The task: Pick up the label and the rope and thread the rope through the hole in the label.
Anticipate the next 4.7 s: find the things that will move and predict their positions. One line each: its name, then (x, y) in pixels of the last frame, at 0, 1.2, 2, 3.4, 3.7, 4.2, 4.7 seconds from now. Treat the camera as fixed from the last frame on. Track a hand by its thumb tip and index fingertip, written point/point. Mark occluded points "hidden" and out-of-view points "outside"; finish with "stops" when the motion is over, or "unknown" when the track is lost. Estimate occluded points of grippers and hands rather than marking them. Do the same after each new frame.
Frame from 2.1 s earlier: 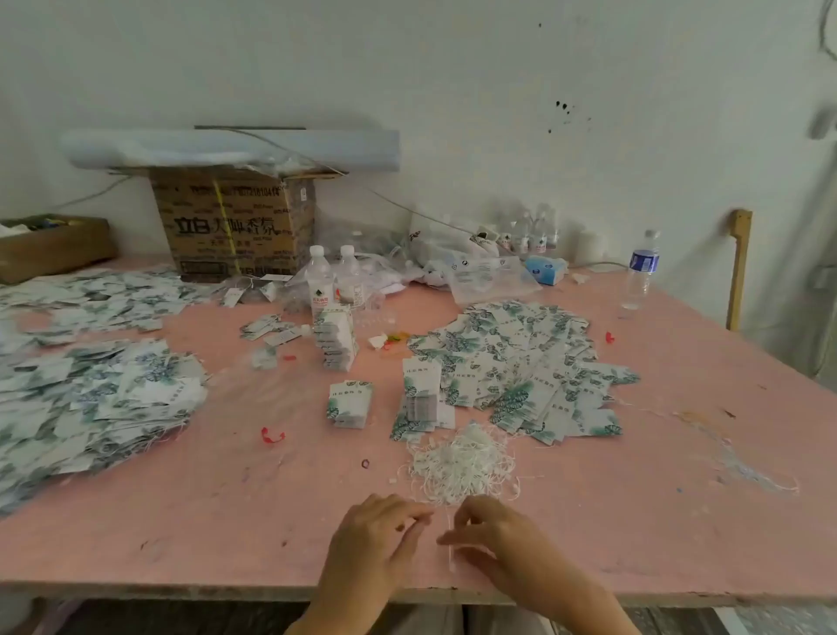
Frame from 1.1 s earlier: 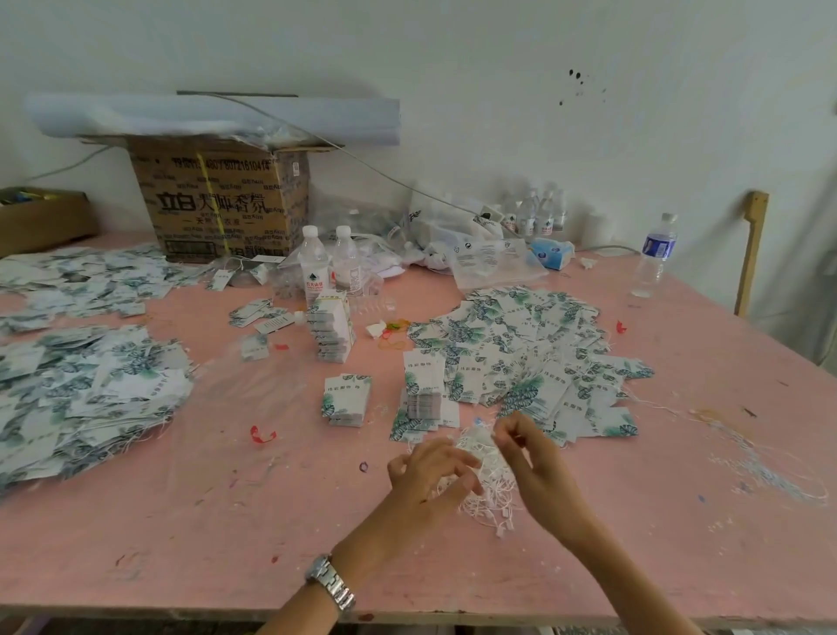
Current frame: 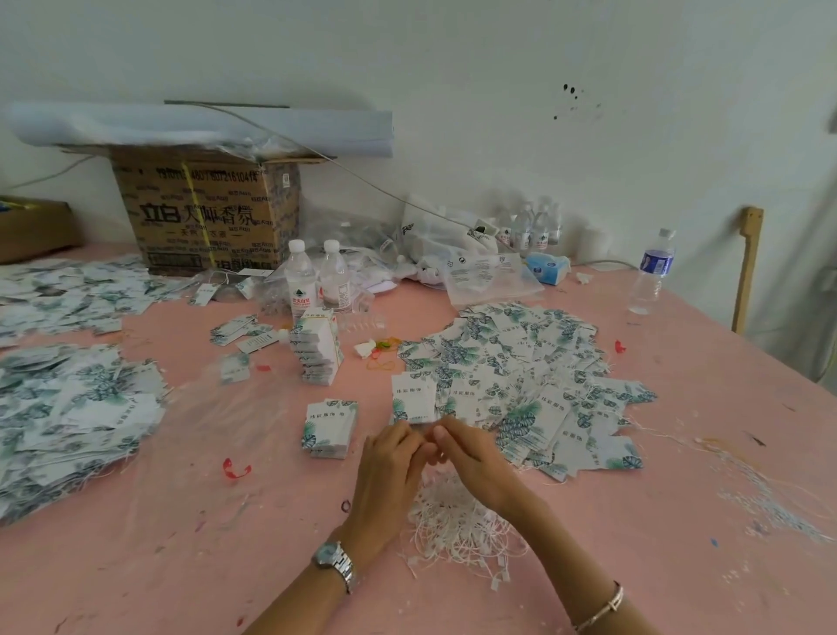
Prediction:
white string: (437, 452) (451, 442) (455, 436) (453, 443) (448, 446) (440, 450) (434, 450)
large leaf-print paper label: (413, 397) (413, 397) (415, 403) (432, 486) (434, 486) (432, 491) (435, 499)
left hand: (430, 435)/(433, 444) (393, 435)/(399, 412) (399, 441)/(406, 417) (427, 443)/(427, 428) (430, 447)/(431, 430) (432, 453)/(428, 444) (434, 451)/(425, 448)
right hand: (434, 429)/(426, 446) (451, 435)/(450, 445) (454, 434)/(452, 439) (446, 441)/(445, 444) (445, 453)/(440, 449) (447, 457)/(437, 449) (438, 444)/(428, 443)

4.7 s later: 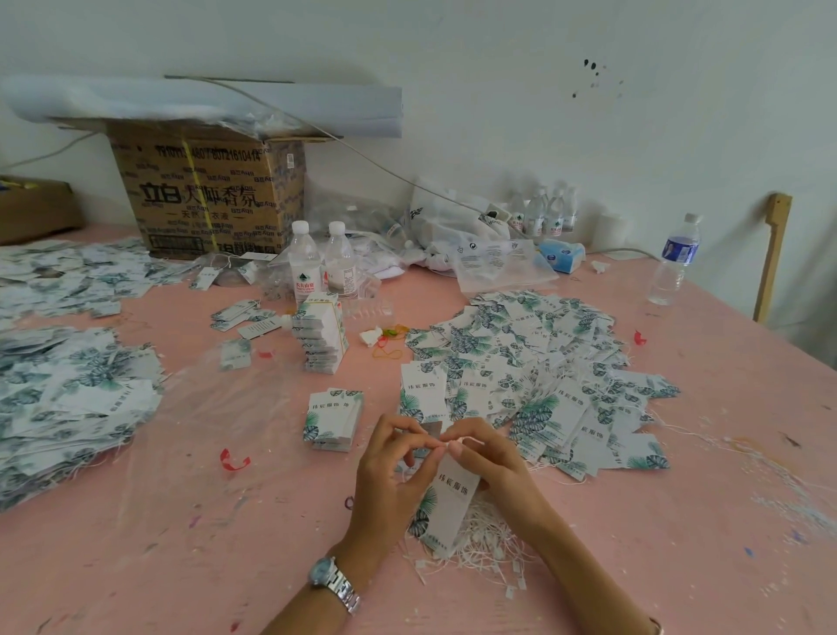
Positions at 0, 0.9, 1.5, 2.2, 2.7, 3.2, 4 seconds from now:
white string: (446, 445) (450, 446) (453, 440) (490, 426) (488, 428) (456, 440) (457, 444)
large leaf-print paper label: (446, 499) (448, 503) (449, 502) (468, 494) (479, 481) (450, 513) (453, 514)
small leaf-print paper label: (332, 414) (336, 411) (357, 407) (459, 447) (465, 458) (450, 482) (450, 485)
left hand: (445, 447)/(436, 443) (344, 451)/(331, 431) (375, 421)/(369, 407) (451, 480)/(460, 470) (475, 503)/(461, 474) (450, 439)/(446, 433) (437, 439)/(436, 444)
right hand: (450, 439)/(439, 438) (451, 445)/(451, 457) (455, 441)/(453, 449) (476, 427)/(456, 424) (475, 433)/(460, 429) (453, 442)/(446, 443) (476, 430)/(463, 427)

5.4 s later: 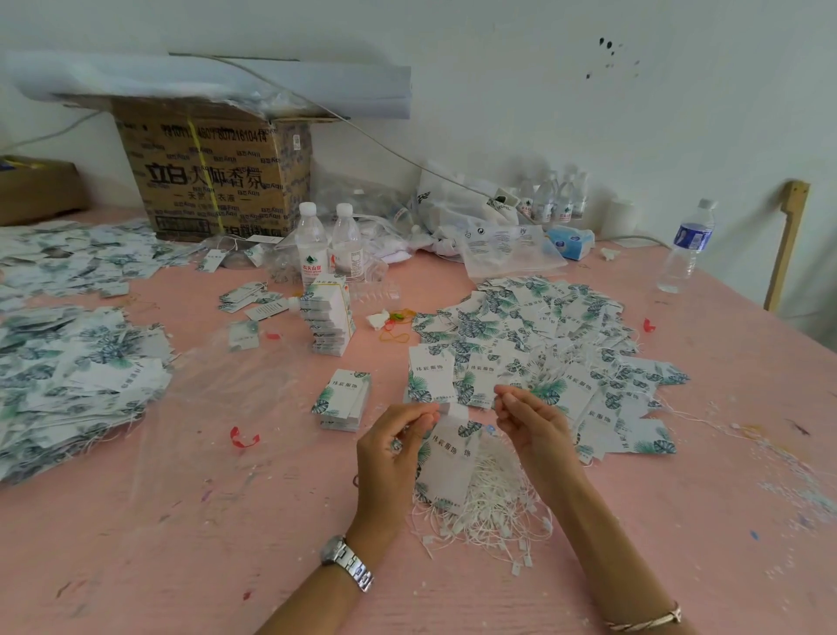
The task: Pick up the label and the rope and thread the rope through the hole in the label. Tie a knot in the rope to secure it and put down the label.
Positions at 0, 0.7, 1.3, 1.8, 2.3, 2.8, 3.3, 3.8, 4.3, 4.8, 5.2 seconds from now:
white string: (468, 414) (456, 422) (456, 426) (456, 435) (455, 440) (457, 444) (457, 430) (472, 416) (497, 414) (502, 410) (462, 397)
large leaf-print paper label: (446, 471) (449, 477) (450, 480) (450, 487) (450, 487) (449, 489) (448, 484) (449, 481) (461, 490) (466, 490) (432, 437)
small leaf-print paper label: (450, 452) (451, 457) (452, 460) (453, 467) (452, 469) (452, 472) (451, 464) (453, 456) (463, 461) (470, 464) (430, 408)
left hand: (429, 415)/(437, 401) (449, 425)/(446, 423) (455, 430)/(451, 427) (463, 438)/(455, 441) (461, 441)/(452, 445) (459, 446)/(456, 449) (458, 436)/(453, 430) (431, 420)/(439, 414) (449, 435)/(453, 431) (463, 438)/(469, 445) (411, 404)/(420, 406)
right hand: (505, 400)/(493, 388) (467, 424)/(460, 417) (460, 429)/(455, 429) (459, 435)/(453, 433) (457, 438)/(450, 437) (457, 441)/(453, 440) (467, 429)/(456, 430) (488, 410)/(475, 413) (511, 394)/(501, 392) (518, 396)/(509, 391) (483, 408)/(481, 412)

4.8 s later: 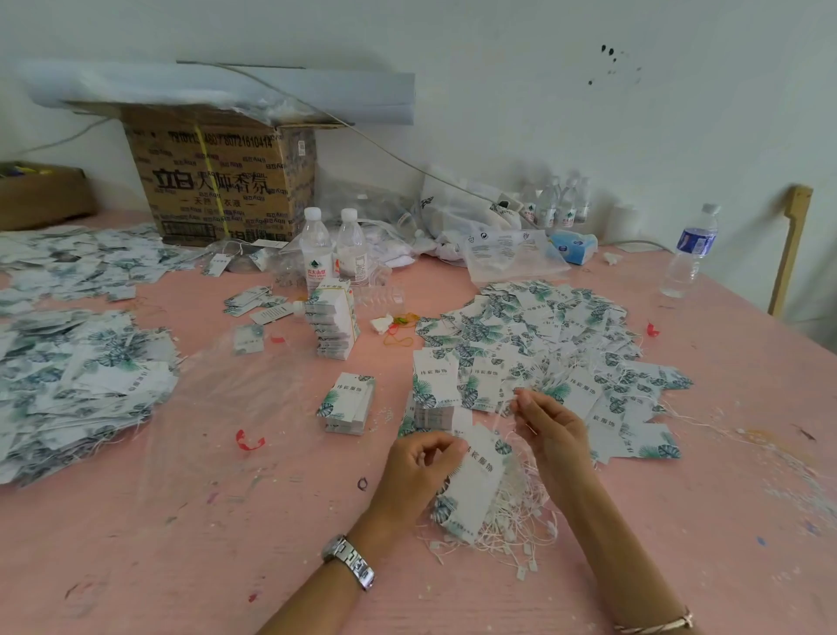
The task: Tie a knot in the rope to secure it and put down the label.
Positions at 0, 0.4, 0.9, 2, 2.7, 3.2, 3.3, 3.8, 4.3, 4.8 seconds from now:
white string: (506, 414) (467, 401) (474, 412) hidden hidden hidden hidden hidden hidden hidden
large leaf-print paper label: (471, 494) (436, 440) (457, 418) hidden hidden hidden hidden hidden hidden hidden
small leaf-print paper label: (475, 467) (435, 411) (451, 396) hidden hidden hidden hidden hidden hidden hidden
white string: hidden hidden hidden (513, 427) (475, 443) (495, 420) (507, 417) (527, 423) (575, 416) (503, 433)
left hand: (468, 441)/(474, 449) (416, 407)/(425, 409) (429, 409)/(432, 409) (446, 428)/(449, 434) (472, 444)/(476, 433) (469, 439)/(472, 442) (465, 435)/(467, 440) (484, 463)/(482, 455) (482, 466)/(481, 450) (466, 433)/(467, 411)
right hand: (522, 400)/(513, 395) (488, 412)/(485, 415) (478, 421)/(488, 416) (510, 413)/(514, 409) (471, 444)/(472, 447) (512, 410)/(511, 426) (523, 405)/(518, 421) (551, 392)/(549, 408) (582, 386)/(570, 379) (512, 413)/(505, 417)

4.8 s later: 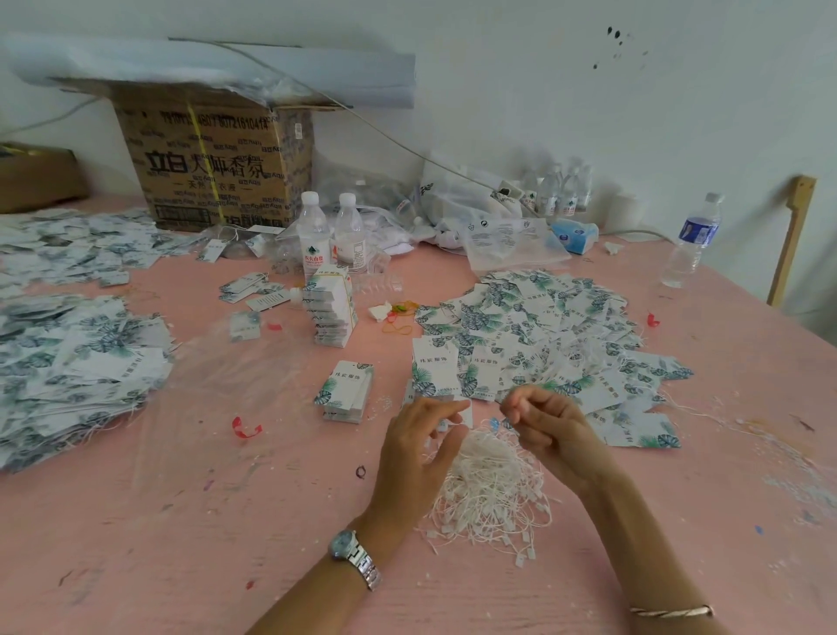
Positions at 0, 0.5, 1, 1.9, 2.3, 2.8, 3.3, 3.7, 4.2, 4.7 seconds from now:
white string: (504, 422) (474, 431) (471, 430) (508, 409) (510, 397) (492, 402) (471, 394) (469, 403) (465, 407) (461, 413)
large leaf-print paper label: (435, 364) (435, 364) (435, 364) (483, 402) (489, 412) (473, 429) (453, 441) (465, 449) (461, 453) (456, 463)
left hand: (466, 422)/(467, 399) (472, 428)/(469, 426) (468, 429)/(463, 420) (462, 429)/(462, 412) (473, 439)/(475, 430) (432, 403)/(434, 377) (437, 403)/(437, 388) (450, 410)/(449, 399) (455, 414)/(450, 394) (454, 416)/(450, 409)
right hand: (513, 402)/(506, 406) (481, 430)/(473, 435) (472, 432)/(465, 438) (491, 400)/(491, 410) (511, 386)/(507, 394) (487, 402)/(486, 407) (479, 390)/(481, 396) (468, 405)/(457, 415) (469, 416)/(460, 415) (464, 423)/(457, 421)

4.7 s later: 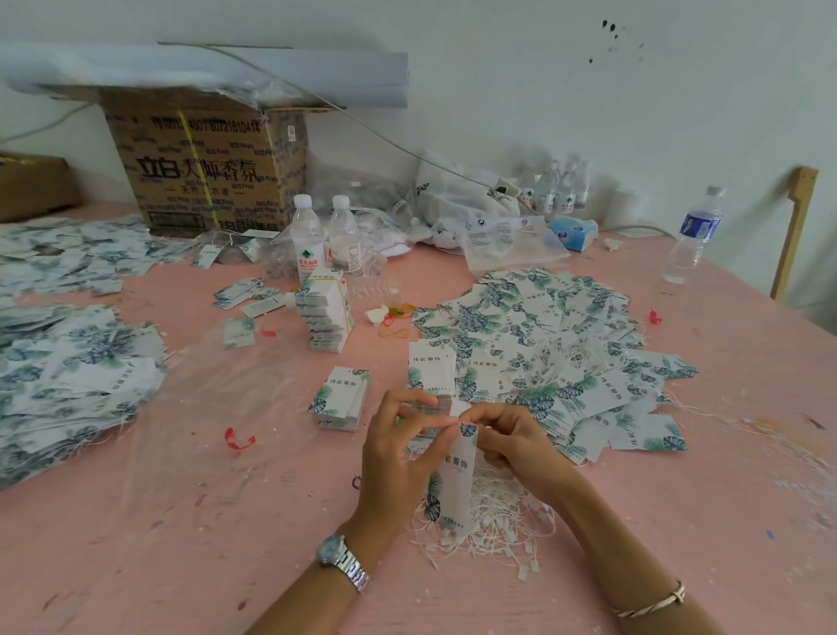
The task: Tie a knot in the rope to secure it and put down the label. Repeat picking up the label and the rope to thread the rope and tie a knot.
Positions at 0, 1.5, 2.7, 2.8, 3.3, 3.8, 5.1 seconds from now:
white string: (459, 420) (462, 419) (462, 420) (462, 417) (502, 398) (502, 406) (488, 401)
large leaf-print paper label: (452, 477) (474, 476) (476, 476) (476, 474) (493, 455) (491, 460) (491, 452)
small leaf-print paper label: (339, 393) (339, 393) (331, 387) (330, 372) (469, 419) (471, 431) (471, 431)
left hand: (452, 423)/(448, 416) (326, 382)/(314, 395) (310, 378)/(306, 389) (315, 366)/(315, 379) (449, 416)/(440, 436) (454, 428)/(443, 440) (445, 404)/(444, 411)
right hand: (462, 431)/(455, 428) (460, 420)/(463, 426) (462, 418)/(464, 426) (463, 417)/(465, 426) (488, 403)/(489, 395) (485, 414)/(484, 401) (516, 402)/(518, 395)

